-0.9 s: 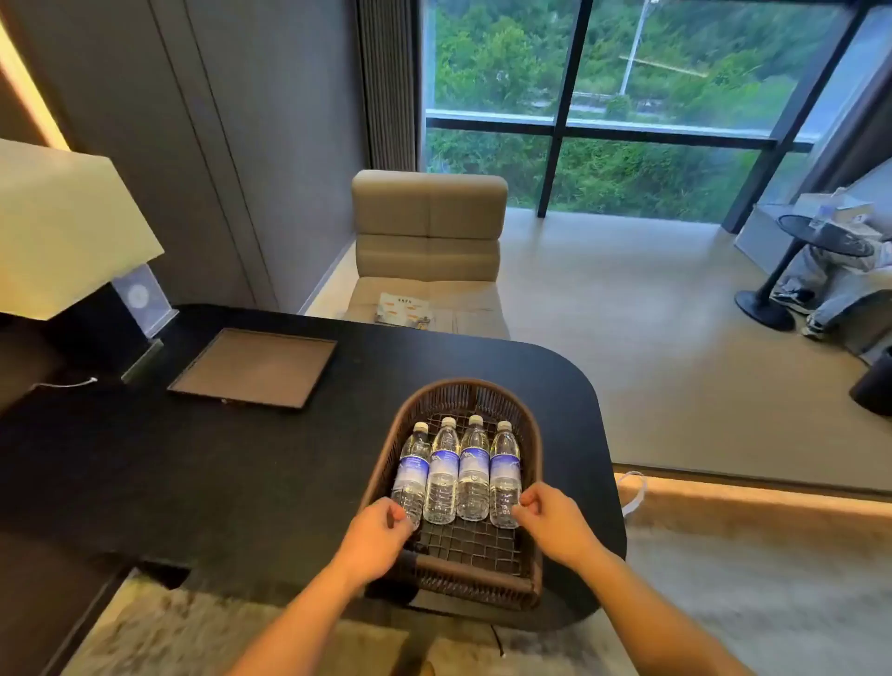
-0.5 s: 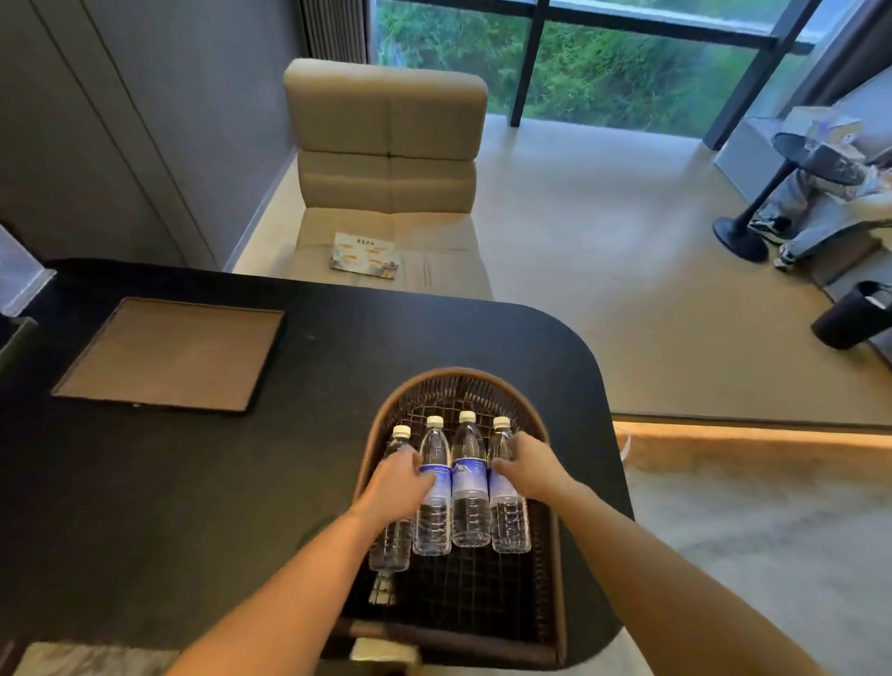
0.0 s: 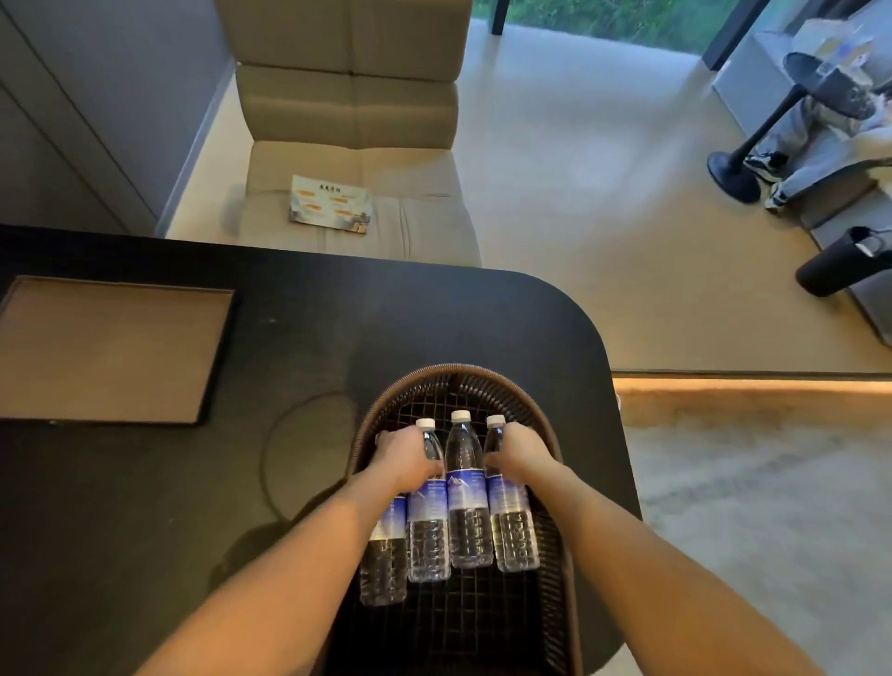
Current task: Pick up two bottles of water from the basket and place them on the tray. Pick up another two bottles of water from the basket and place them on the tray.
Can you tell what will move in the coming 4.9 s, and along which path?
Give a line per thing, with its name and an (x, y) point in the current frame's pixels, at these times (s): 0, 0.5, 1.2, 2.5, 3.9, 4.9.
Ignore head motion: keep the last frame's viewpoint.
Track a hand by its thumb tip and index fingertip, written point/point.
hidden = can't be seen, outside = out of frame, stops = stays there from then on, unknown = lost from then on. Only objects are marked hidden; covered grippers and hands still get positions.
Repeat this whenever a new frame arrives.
clear water bottle with blue label: (428, 502) (430, 512) (416, 569) outside outside outside
clear water bottle with blue label: (509, 495) (507, 514) (500, 582) (20, 321) (49, 263) (49, 263)
left hand: (444, 463)/(428, 456) (454, 484)/(428, 447) (432, 604)/(418, 533) outside outside (381, 599)/(380, 572)
right hand: (489, 458)/(494, 457) (482, 487)/(498, 458) (471, 604)/(498, 545) outside (28, 343)/(79, 303) (432, 583)/(456, 569)

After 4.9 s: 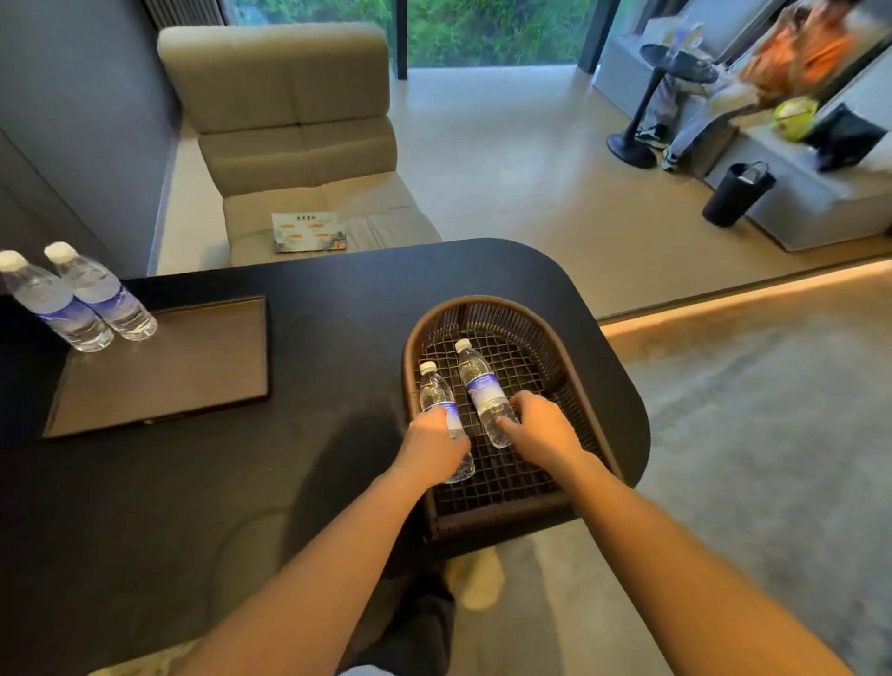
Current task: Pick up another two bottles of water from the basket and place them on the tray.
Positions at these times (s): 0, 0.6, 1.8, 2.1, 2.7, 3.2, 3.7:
clear water bottle with blue label: (443, 418) (462, 422) (470, 415) (422, 409) (124, 405) (14, 354) (16, 326)
clear water bottle with blue label: (486, 393) (491, 393) (518, 398) (498, 388) (230, 385) (105, 345) (93, 325)
left hand: (463, 438)/(455, 427) (468, 389)/(436, 381) (483, 413)/(469, 386) (436, 410)/(411, 372) (142, 403)/(106, 366) (31, 356)/outside (31, 331)/outside
right hand: (495, 421)/(508, 414) (475, 366)/(492, 361) (509, 402)/(520, 371) (484, 399)/(503, 345) (202, 394)/(226, 344) (72, 351)/(99, 311) (59, 330)/(86, 296)

